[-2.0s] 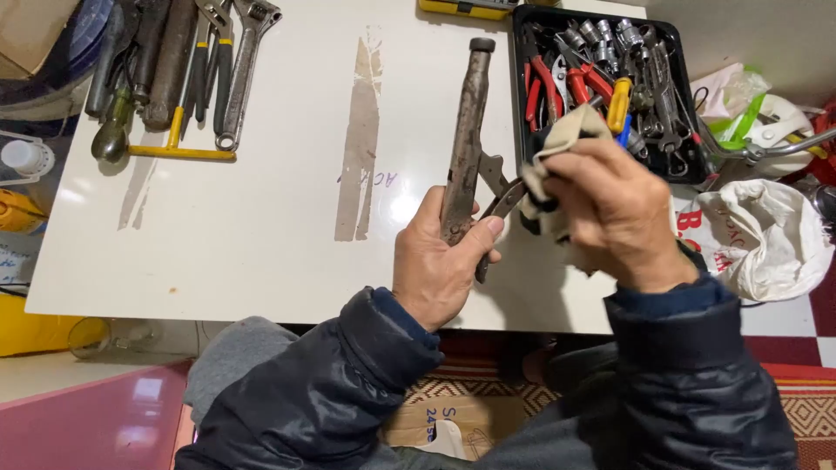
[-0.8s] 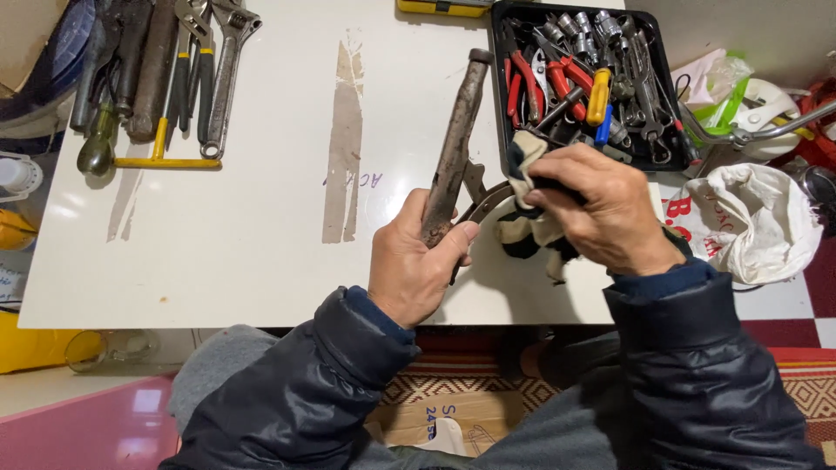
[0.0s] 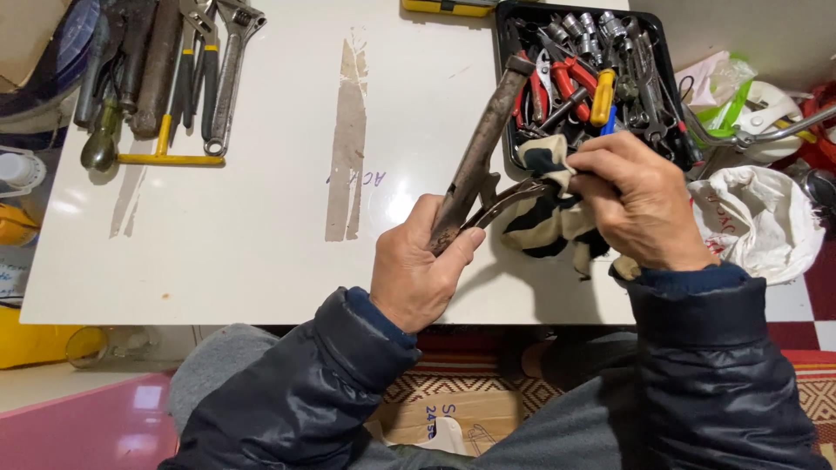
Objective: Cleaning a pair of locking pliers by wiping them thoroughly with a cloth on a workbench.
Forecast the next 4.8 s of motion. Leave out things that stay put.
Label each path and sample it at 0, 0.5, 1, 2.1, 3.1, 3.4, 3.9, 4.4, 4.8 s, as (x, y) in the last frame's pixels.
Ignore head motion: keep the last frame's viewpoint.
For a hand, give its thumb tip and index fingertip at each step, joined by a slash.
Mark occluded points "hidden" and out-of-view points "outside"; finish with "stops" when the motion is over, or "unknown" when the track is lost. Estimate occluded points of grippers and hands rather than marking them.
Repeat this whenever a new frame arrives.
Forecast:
metal locking pliers: (466, 189) (473, 190) (466, 182) (494, 190) (493, 188) (505, 196) (512, 198) (481, 181) (477, 183)
black and cream striped cloth: (551, 209) (544, 212) (561, 195) (550, 196) (560, 204) (546, 233) (555, 224) (567, 201) (527, 216)
left hand: (475, 233)/(459, 229) (476, 234)/(458, 230) (478, 225)/(455, 220) (484, 228)/(475, 225) (480, 229)/(476, 220) (487, 229)/(481, 229) (488, 239)/(483, 233) (490, 224)/(465, 229) (487, 224)/(463, 230)
right hand: (574, 180)/(565, 164) (572, 177)/(556, 158) (597, 157)/(582, 139) (565, 153)/(591, 142) (574, 144)/(576, 131) (562, 156)/(559, 149) (578, 161)/(565, 147) (612, 137)/(603, 128) (533, 176)/(525, 174)

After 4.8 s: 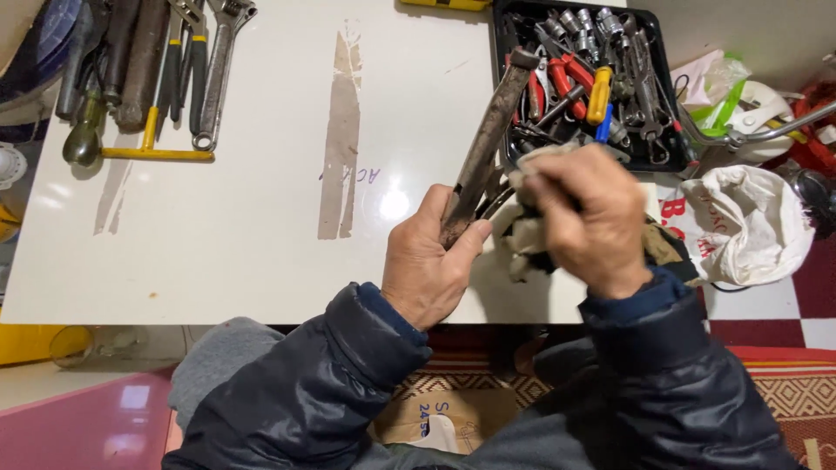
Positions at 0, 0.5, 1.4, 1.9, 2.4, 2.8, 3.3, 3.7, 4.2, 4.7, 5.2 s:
metal locking pliers: (474, 181) (467, 183) (481, 186) (466, 184) (480, 200) (473, 195) (481, 211) (490, 211) (480, 233) (478, 212) (476, 188)
black and cream striped cloth: (525, 215) (519, 239) (536, 239) (552, 203) (505, 236) (498, 229) (508, 212) (526, 196) (519, 199) (512, 207) (524, 184)
left hand: (484, 223)/(459, 229) (484, 222)/(471, 221) (484, 231)/(473, 228) (493, 232)/(480, 223) (500, 245)/(483, 238) (490, 235)/(477, 230) (488, 243)/(484, 244) (489, 255)/(474, 254) (475, 285)/(469, 232) (467, 265)/(467, 238) (467, 234)/(457, 226)
right hand: (531, 175)/(523, 173) (509, 189)/(507, 183) (537, 178)/(528, 173) (595, 147)/(589, 136) (516, 170)/(504, 176) (494, 194)/(489, 183) (507, 149)/(524, 142) (561, 125)/(520, 124) (552, 133)/(528, 152) (508, 159)/(510, 161) (576, 113)/(545, 126)

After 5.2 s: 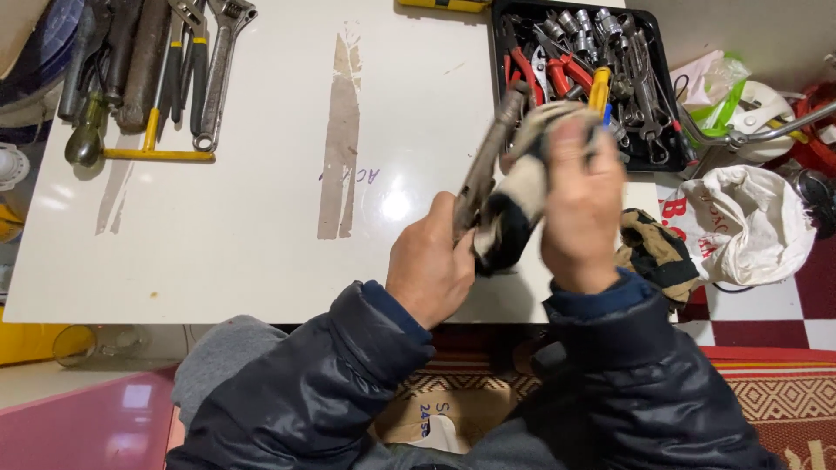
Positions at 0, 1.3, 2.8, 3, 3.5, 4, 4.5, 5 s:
metal locking pliers: (475, 189) (401, 183) (416, 180) (423, 182) (451, 190) (434, 188) (428, 182) (410, 177)
black and cream striped cloth: (522, 185) (483, 214) (495, 166) (511, 164) (583, 133) (572, 139) (535, 152) (558, 137)
left hand: (466, 235)/(457, 228) (443, 185)/(425, 192) (458, 195)/(435, 197) (468, 201)/(447, 205) (488, 222)/(469, 224) (478, 211)/(453, 210) (469, 191)/(456, 192) (455, 190)/(434, 190)
right hand: (574, 115)/(544, 127) (455, 274)/(464, 221) (465, 139)/(451, 181) (496, 132)/(480, 156) (561, 119)/(549, 139) (571, 118)/(530, 127) (505, 149)/(481, 173) (511, 150)/(512, 126)

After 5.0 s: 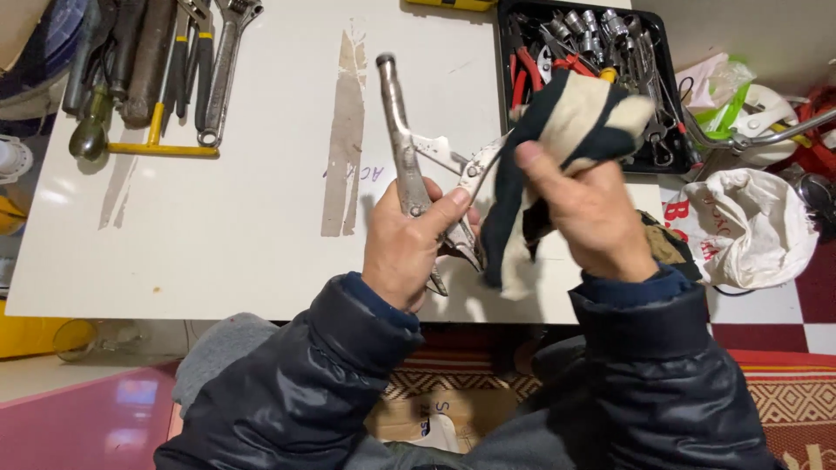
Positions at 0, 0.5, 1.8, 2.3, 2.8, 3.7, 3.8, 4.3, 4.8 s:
metal locking pliers: (415, 175) (410, 183) (434, 185) (424, 185) (428, 186) (404, 187) (406, 188) (406, 187) (426, 177)
black and cream striped cloth: (564, 137) (599, 133) (567, 154) (539, 148) (569, 139) (501, 191) (502, 192) (516, 187) (514, 169)
left hand: (461, 188)/(438, 189) (450, 181)/(436, 196) (483, 208)/(460, 206) (476, 189)/(456, 196) (478, 199)/(456, 205) (444, 179)/(427, 193) (444, 179)/(426, 193) (451, 180)/(430, 193) (480, 191)/(460, 197)
right hand: (517, 149)/(519, 125) (615, 129)/(614, 131) (572, 120)/(570, 127) (566, 124)/(491, 134) (588, 92)/(565, 115) (508, 233)/(519, 194) (516, 238)/(518, 196) (528, 192)/(525, 183) (515, 143)/(521, 133)

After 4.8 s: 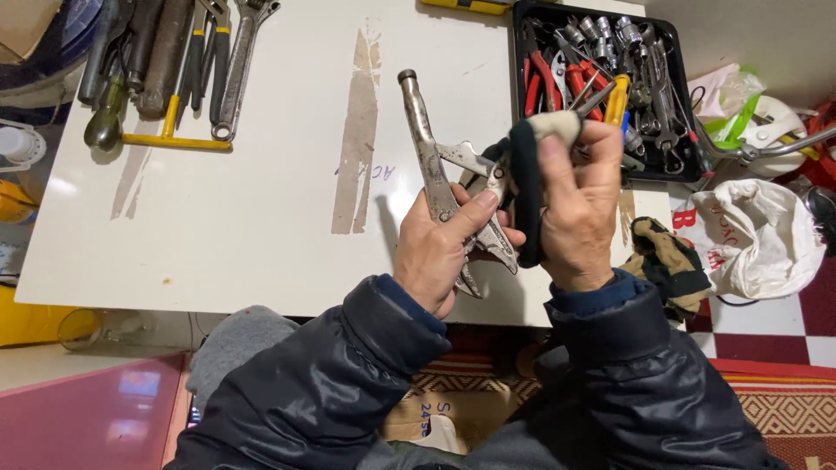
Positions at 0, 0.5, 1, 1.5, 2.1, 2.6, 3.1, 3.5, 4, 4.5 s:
metal locking pliers: (439, 176) (404, 176) (415, 179) (412, 180) (434, 174) (454, 197) (471, 184) (465, 193) (456, 181) (461, 172)
black and cream striped cloth: (529, 170) (550, 181) (521, 197) (539, 176) (519, 159) (565, 143) (563, 158) (568, 155) (541, 159) (517, 186)
left hand: (494, 191)/(473, 197) (444, 169)/(443, 176) (460, 172)/(441, 184) (458, 172)/(438, 184) (488, 190)/(461, 196) (500, 209)/(482, 218) (512, 213)/(488, 210) (517, 217)/(493, 214) (506, 206)/(482, 202) (494, 199)/(475, 202)
right hand: (532, 144)/(538, 134) (597, 128)/(611, 137) (516, 216)/(534, 189) (571, 155)/(567, 139) (538, 139)/(540, 130) (582, 110)/(583, 90) (626, 119)/(600, 117) (629, 126)/(629, 113) (606, 101)/(545, 111) (521, 145)/(505, 171)

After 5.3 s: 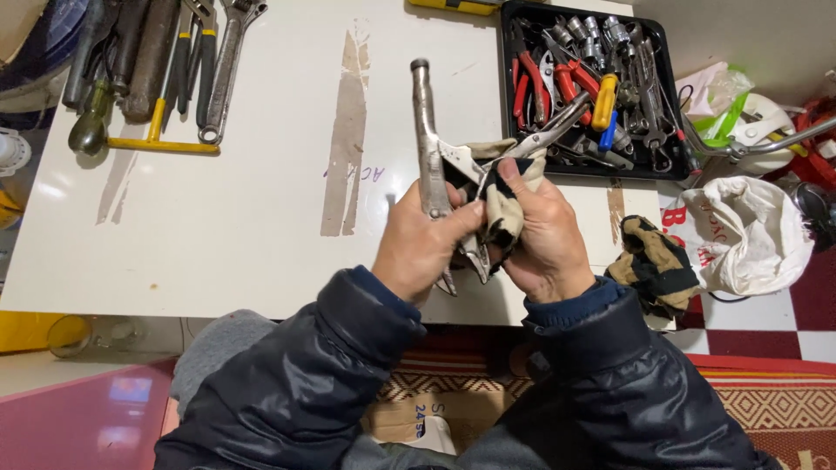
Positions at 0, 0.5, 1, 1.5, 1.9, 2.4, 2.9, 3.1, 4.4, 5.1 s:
metal locking pliers: (436, 174) (449, 177) (444, 185) (451, 192) (452, 180) (444, 176) (459, 182) (452, 178) (483, 188) (463, 187)
black and cream striped cloth: (507, 193) (511, 176) (518, 159) (539, 156) (524, 165) (503, 185) (537, 163) (515, 178) (539, 162) (543, 162)
left hand: (484, 205)/(458, 201) (495, 210)/(477, 204) (495, 214)/(474, 208) (503, 224)/(480, 218) (505, 214)/(483, 204) (511, 208)/(485, 198) (508, 219)/(487, 209) (510, 207)/(488, 195) (515, 230)/(493, 225) (512, 225)/(478, 217)
right hand: (497, 148)/(477, 152) (530, 132)/(511, 160) (560, 127)/(519, 158) (621, 113)/(571, 146) (570, 117)/(529, 152) (529, 137)/(494, 183) (585, 117)/(530, 146) (561, 136)/(517, 168) (607, 119)/(563, 122) (607, 109)/(536, 123)

